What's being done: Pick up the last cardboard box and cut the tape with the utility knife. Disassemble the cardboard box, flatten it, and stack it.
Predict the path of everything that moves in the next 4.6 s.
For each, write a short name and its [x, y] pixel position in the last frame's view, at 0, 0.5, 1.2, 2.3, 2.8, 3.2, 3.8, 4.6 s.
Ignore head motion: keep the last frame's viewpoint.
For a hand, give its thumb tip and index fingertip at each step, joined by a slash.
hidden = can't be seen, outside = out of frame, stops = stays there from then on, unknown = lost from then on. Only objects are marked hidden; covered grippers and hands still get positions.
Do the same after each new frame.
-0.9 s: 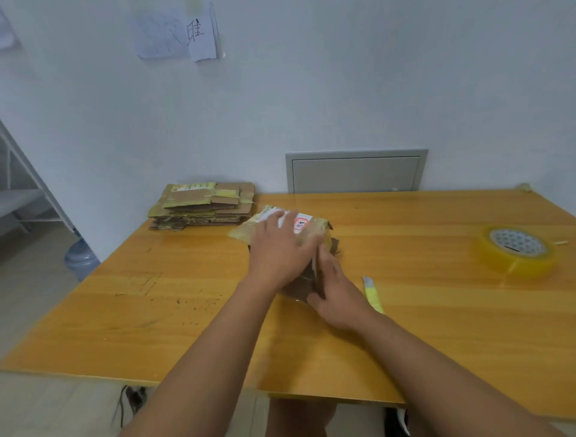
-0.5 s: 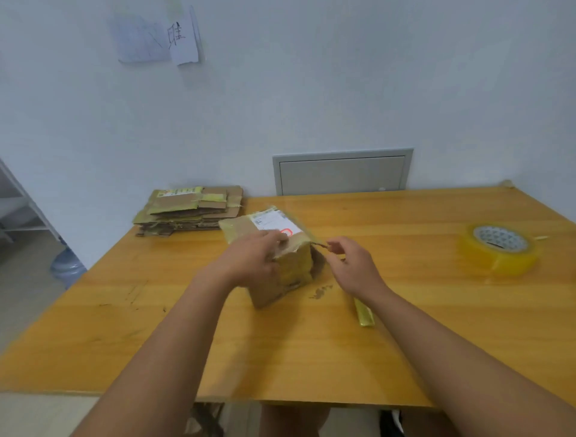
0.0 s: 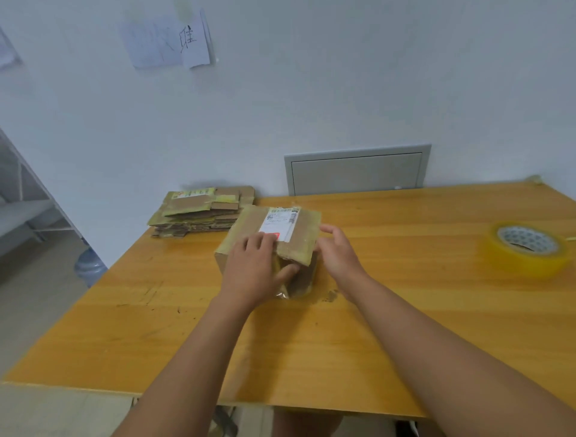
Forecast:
brown cardboard box with white shipping label: [272, 247] [266, 248] [258, 245] [239, 270] [239, 273] stops
left hand: [294, 262]/[276, 235] [243, 235]/[244, 230] [257, 260]/[233, 240] [220, 275]/[217, 272] [236, 274]/[228, 260] [240, 272]/[229, 255] [242, 275]/[229, 256] [238, 271]/[229, 255]
right hand: [316, 240]/[315, 226] [306, 245]/[320, 223] [298, 250]/[295, 228] [271, 286]/[265, 273] [244, 270]/[245, 256] [243, 271]/[247, 255] [252, 266]/[263, 247] [253, 267]/[263, 247]

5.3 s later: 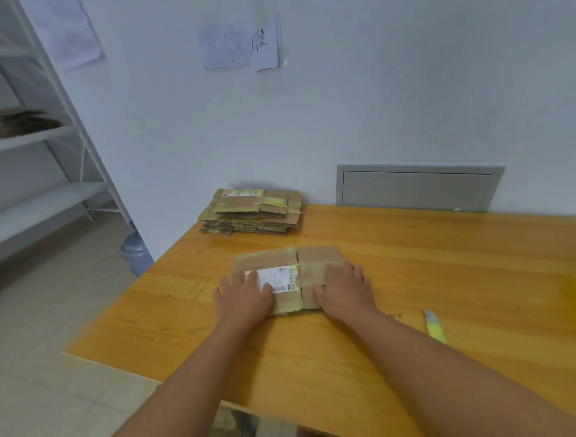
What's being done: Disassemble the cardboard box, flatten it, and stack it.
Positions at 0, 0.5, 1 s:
brown cardboard box with white shipping label: [290, 279] [280, 255] [258, 194]
left hand: [265, 281]/[255, 271] [258, 272]/[234, 251] [237, 197]/[217, 184]
right hand: [317, 281]/[329, 271] [305, 277]/[323, 248] [267, 210]/[277, 191]

